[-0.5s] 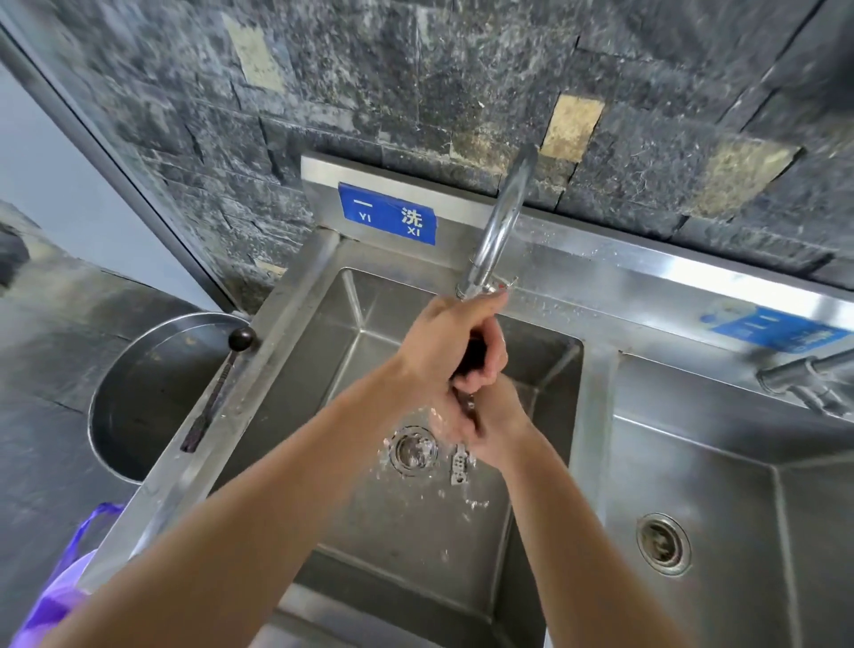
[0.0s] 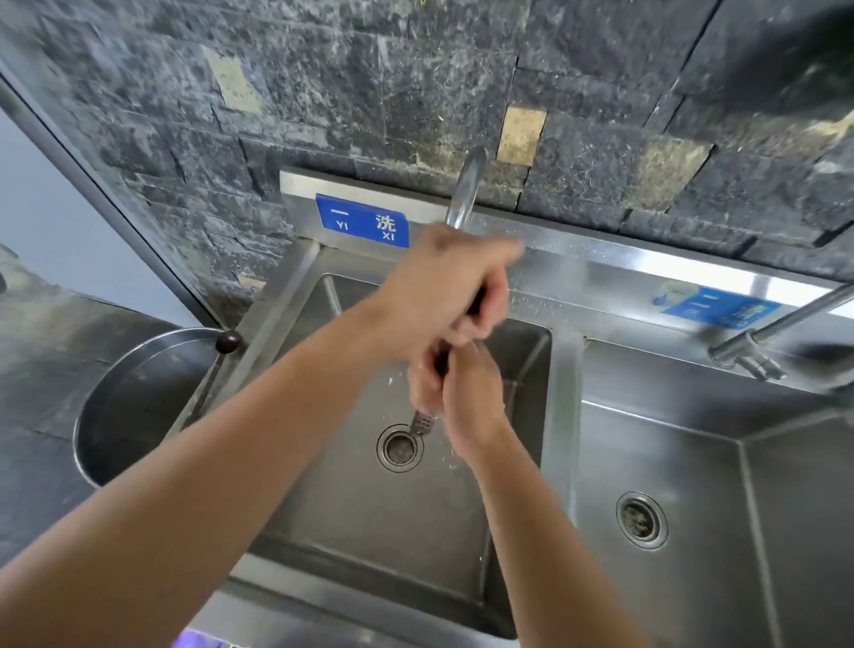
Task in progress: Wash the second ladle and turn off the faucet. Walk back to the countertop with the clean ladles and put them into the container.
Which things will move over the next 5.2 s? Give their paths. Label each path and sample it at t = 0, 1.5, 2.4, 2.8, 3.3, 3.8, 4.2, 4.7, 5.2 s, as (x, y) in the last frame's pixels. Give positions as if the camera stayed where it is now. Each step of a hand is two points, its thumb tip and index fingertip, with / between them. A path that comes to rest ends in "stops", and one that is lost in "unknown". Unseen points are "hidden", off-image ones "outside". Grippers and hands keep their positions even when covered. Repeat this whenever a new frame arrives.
dark brown long-handled ladle: (443, 361) (349, 406) (242, 449) (252, 493) outside hidden hidden hidden hidden
dark brown long-handled ladle: (205, 387) (205, 387) (202, 389) (198, 397) outside outside hidden hidden hidden
left hand: (506, 237)/(477, 298) (342, 283)/(375, 325) (202, 413)/(182, 398) (185, 416)/(183, 415) outside unknown
right hand: (435, 336)/(443, 383) (344, 433)/(337, 430) (218, 448)/(233, 448) (231, 490)/(245, 490) outside unknown

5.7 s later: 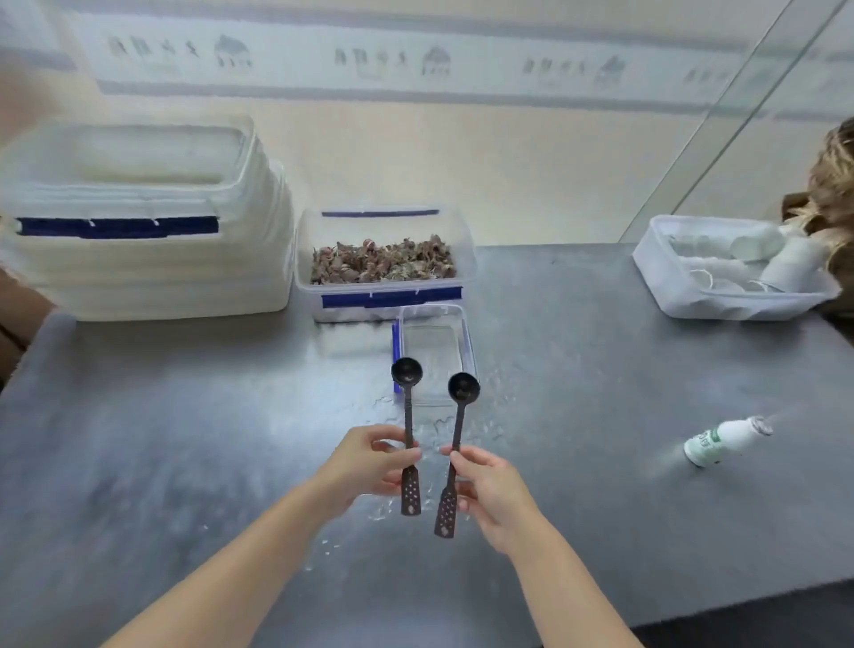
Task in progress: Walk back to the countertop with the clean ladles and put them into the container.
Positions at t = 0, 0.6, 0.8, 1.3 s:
dark brown long-handled ladle: (455, 452) (455, 359) (453, 354) (450, 349)
dark brown long-handled ladle: (408, 434) (427, 354) (426, 354) (424, 347)
left hand: (422, 456)/(418, 451) (436, 364)/(432, 362) (433, 364)/(432, 366) (420, 362)/(415, 355)
right hand: (448, 459)/(436, 454) (453, 362)/(455, 355) (451, 355)/(455, 350) (458, 346)/(459, 341)

